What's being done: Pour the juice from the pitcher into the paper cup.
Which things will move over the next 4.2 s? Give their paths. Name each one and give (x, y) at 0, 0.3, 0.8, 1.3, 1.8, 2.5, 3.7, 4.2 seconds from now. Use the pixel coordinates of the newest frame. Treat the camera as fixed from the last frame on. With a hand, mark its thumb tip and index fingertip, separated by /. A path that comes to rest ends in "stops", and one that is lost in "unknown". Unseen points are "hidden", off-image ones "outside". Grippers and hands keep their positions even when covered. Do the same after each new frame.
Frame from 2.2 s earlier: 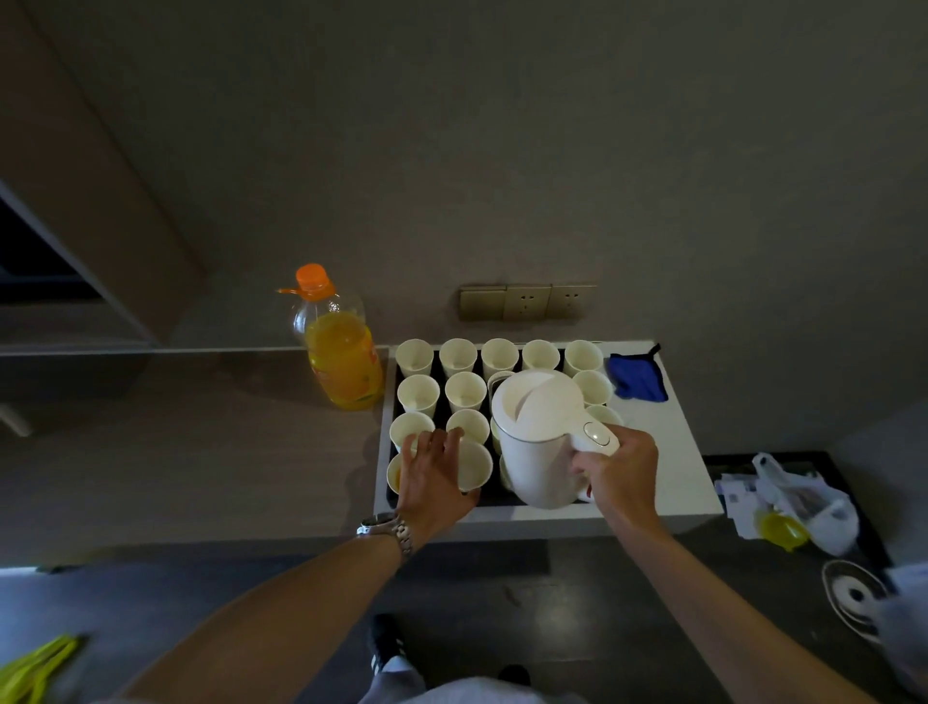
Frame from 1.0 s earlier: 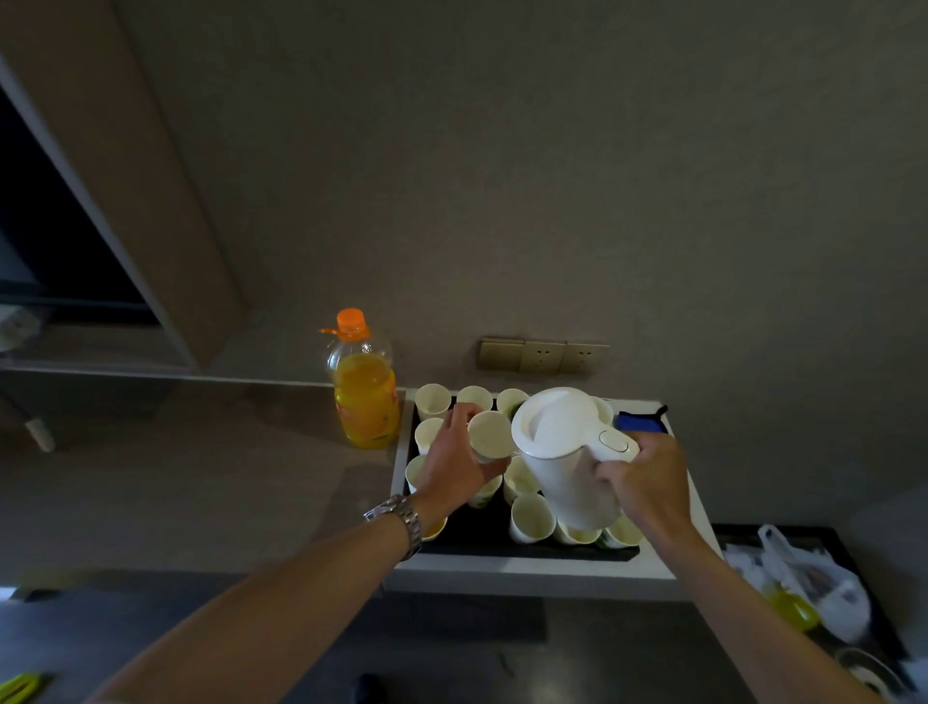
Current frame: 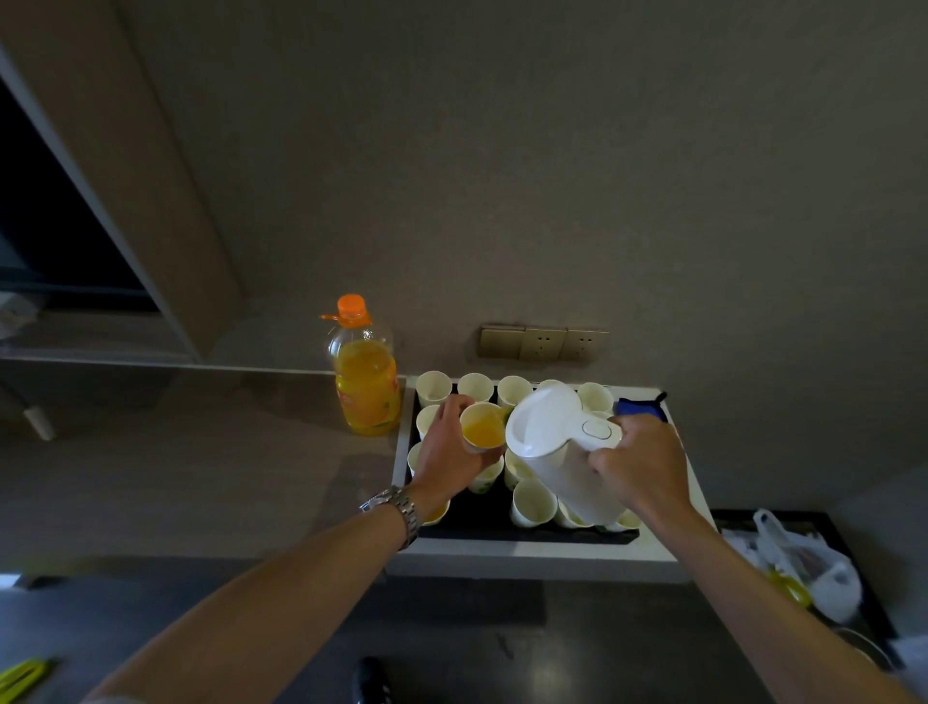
white electric kettle: (563, 451) (561, 454) (556, 453) (555, 443) (563, 446) (582, 463) (616, 481) (617, 512)
white paper cup: (483, 428) (480, 432) (477, 434) (482, 443) (487, 479) (486, 492) (487, 503) (487, 503)
left hand: (512, 447)/(477, 403) (502, 453)/(470, 409) (499, 456)/(466, 412) (504, 463)/(475, 418) (508, 501)/(483, 451) (501, 513)/(480, 466) (554, 485)/(536, 464) (621, 548)/(585, 487)
right hand: (589, 457)/(596, 445) (586, 458)/(594, 447) (586, 462)/(591, 452) (581, 456)/(590, 440) (587, 461)/(594, 444) (604, 476)/(615, 458) (636, 504)/(649, 487) (635, 534)/(649, 515)

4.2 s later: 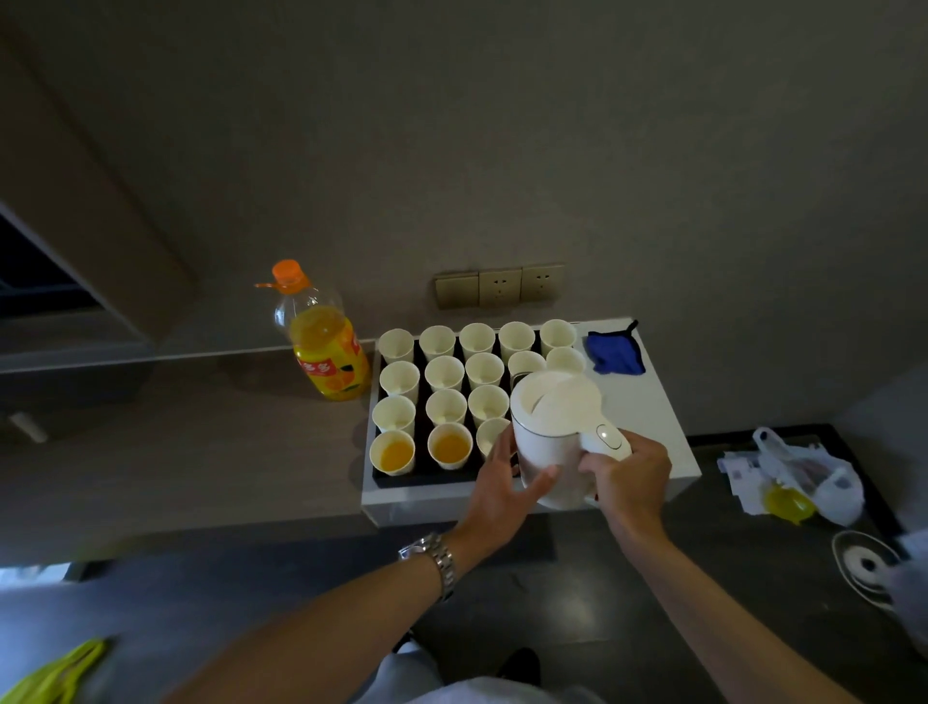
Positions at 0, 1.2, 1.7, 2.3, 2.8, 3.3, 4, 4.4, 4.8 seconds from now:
white electric kettle: (558, 435) (560, 464) (564, 468) (561, 468) (553, 459) (560, 439) (595, 439) (602, 452) (604, 458)
left hand: (562, 468)/(529, 416) (566, 486)/(539, 454) (568, 487)/(546, 457) (570, 488)/(550, 459) (564, 480)/(543, 450) (573, 464)/(542, 426) (603, 466)/(572, 420) (611, 476)/(582, 434) (617, 478)/(588, 438)
right hand: (577, 454)/(589, 434) (569, 465)/(588, 449) (573, 461)/(594, 448) (572, 458)/(587, 456) (564, 452)/(580, 445) (580, 449)/(592, 431) (614, 449)/(628, 428) (621, 459)/(636, 442) (620, 459)/(636, 450)

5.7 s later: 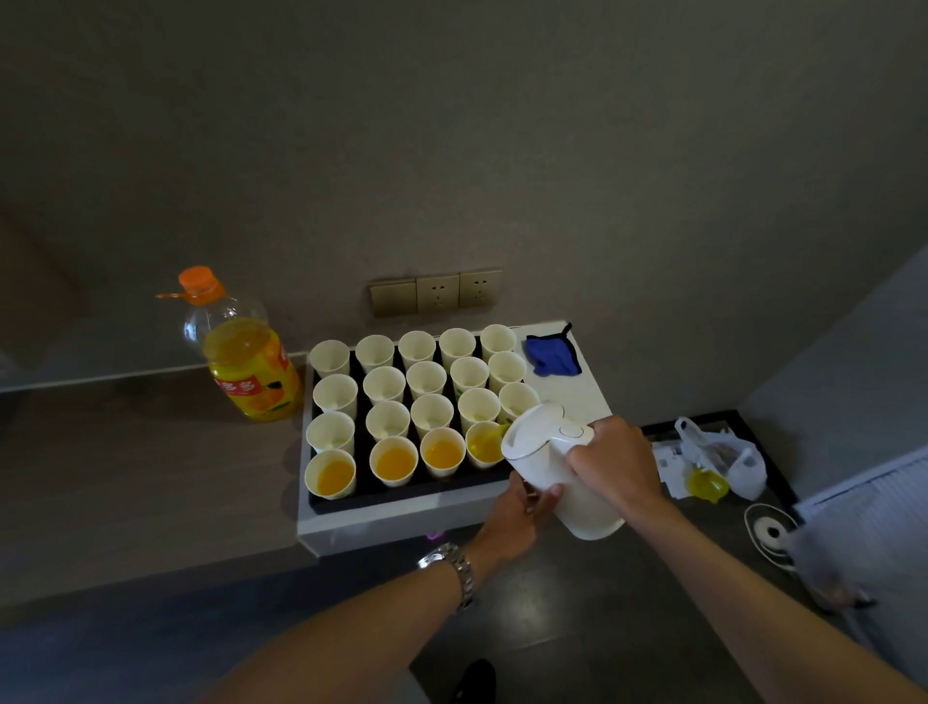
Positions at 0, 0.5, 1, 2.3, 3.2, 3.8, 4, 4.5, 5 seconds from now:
white electric kettle: (558, 467) (559, 470) (550, 454) (594, 456) (599, 474) (601, 472) (601, 463) (597, 422) (588, 392)
left hand: (565, 483)/(544, 452) (564, 487)/(546, 457) (562, 478)/(534, 439) (600, 476)/(575, 440) (602, 488)/(588, 464) (606, 486)/(590, 460) (607, 481)/(584, 451) (606, 446)/(576, 410) (596, 416)/(570, 393)
right hand: (568, 451)/(580, 455) (571, 454)/(584, 457) (572, 460)/(580, 447) (614, 462)/(623, 457) (614, 457)/(622, 462) (614, 457)/(623, 463) (620, 451)/(628, 454) (627, 430)/(636, 423) (617, 401)/(626, 395)

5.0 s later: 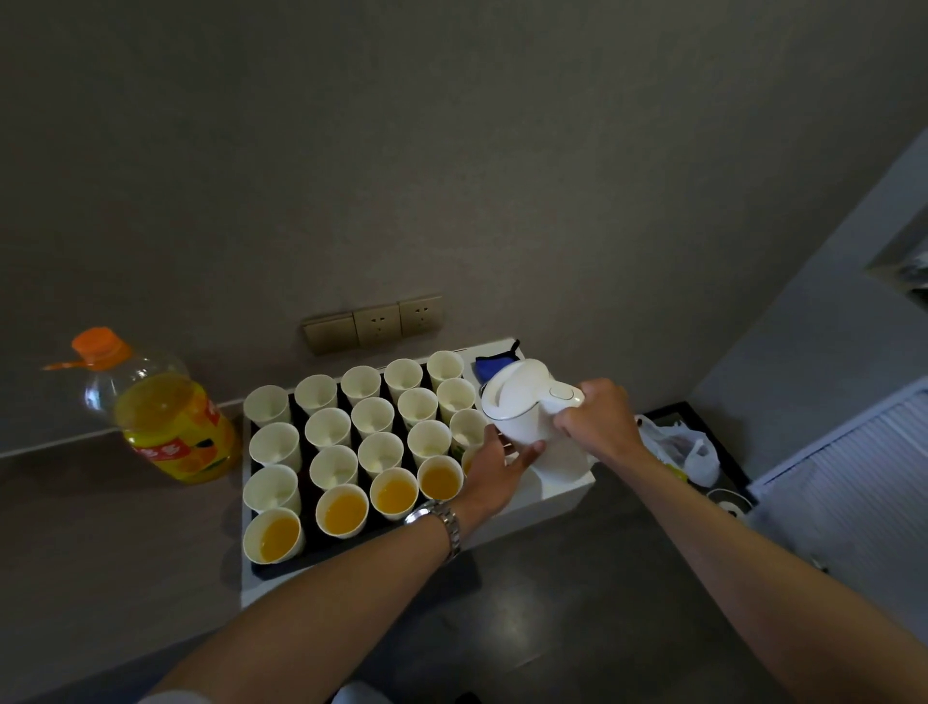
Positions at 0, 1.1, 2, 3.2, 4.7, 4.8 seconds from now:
white electric kettle: (534, 418) (538, 424) (542, 430) (504, 401) (496, 426) (498, 427)
left hand: (544, 441)/(517, 419) (541, 441)/(524, 429) (542, 440)/(527, 430) (511, 423)/(488, 408) (501, 440)/(493, 442) (503, 441)/(496, 441)
right hand: (562, 425)/(569, 419) (559, 407)/(565, 405) (554, 403)/(564, 405) (530, 397)/(533, 395) (495, 396)/(509, 391) (494, 397)/(509, 391)

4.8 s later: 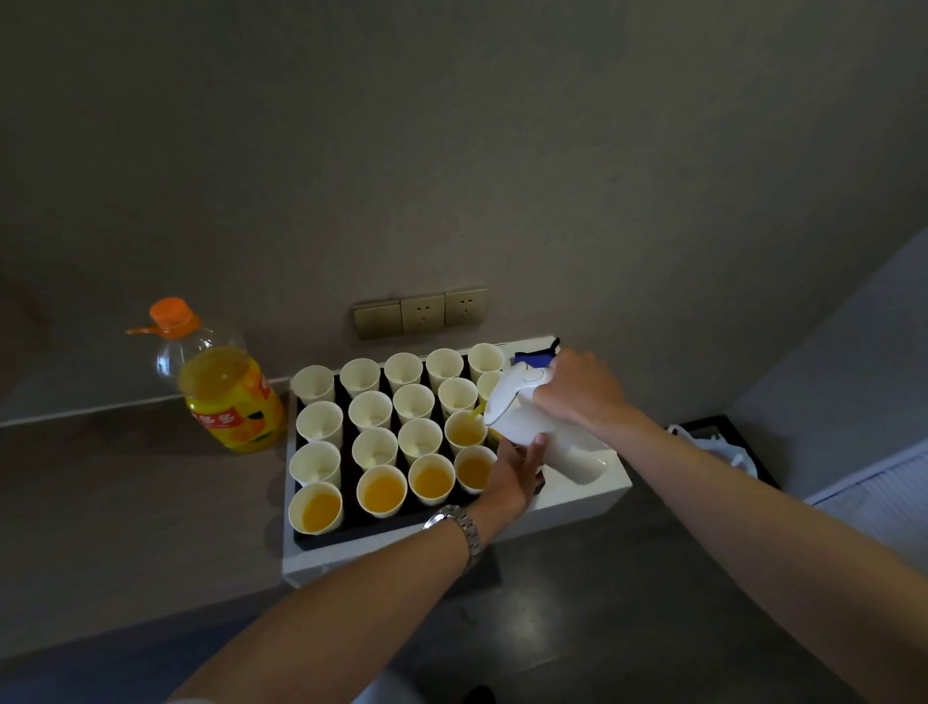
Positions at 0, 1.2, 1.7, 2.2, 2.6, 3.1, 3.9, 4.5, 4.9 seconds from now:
white electric kettle: (542, 421) (515, 396) (481, 396) (468, 408) (473, 418) (486, 426) (488, 427) (470, 404) (445, 404)
left hand: (546, 435)/(538, 434) (522, 417)/(504, 409) (486, 418)/(467, 404) (476, 430)/(462, 416) (478, 439)/(467, 428) (488, 444)/(478, 431) (497, 441)/(483, 432) (481, 426)/(464, 418) (448, 430)/(436, 417)
right hand: (541, 390)/(557, 385) (541, 384)/(549, 388) (501, 383)/(504, 384) (485, 393)/(490, 393) (474, 391)/(484, 388) (475, 394)/(489, 390) (480, 392)/(493, 385) (487, 387)/(487, 387) (462, 392)/(460, 390)

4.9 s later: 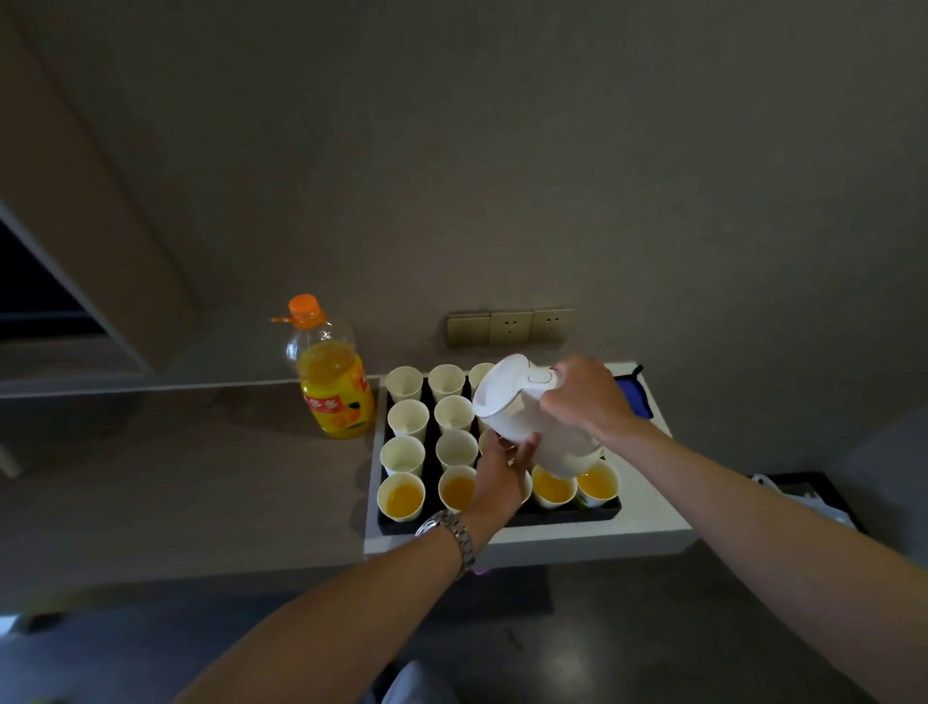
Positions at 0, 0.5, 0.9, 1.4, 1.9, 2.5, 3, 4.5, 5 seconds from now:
white electric kettle: (534, 414) (516, 426) (518, 434) (522, 438) (525, 440) (518, 436) (492, 415) (458, 442) (457, 443)
left hand: (533, 439)/(521, 426) (517, 451)/(506, 433) (518, 458)/(504, 443) (524, 449)/(509, 441) (526, 449)/(515, 446) (524, 445)/(506, 437) (497, 438)/(484, 431) (457, 454)/(457, 457) (454, 456)/(457, 457)
right hand: (553, 403)/(551, 401) (526, 407)/(531, 401) (513, 404)/(522, 401) (505, 402)/(517, 393) (505, 402)/(514, 392) (513, 403)/(521, 400) (506, 398)/(508, 397) (428, 407)/(444, 392) (430, 407)/(439, 394)

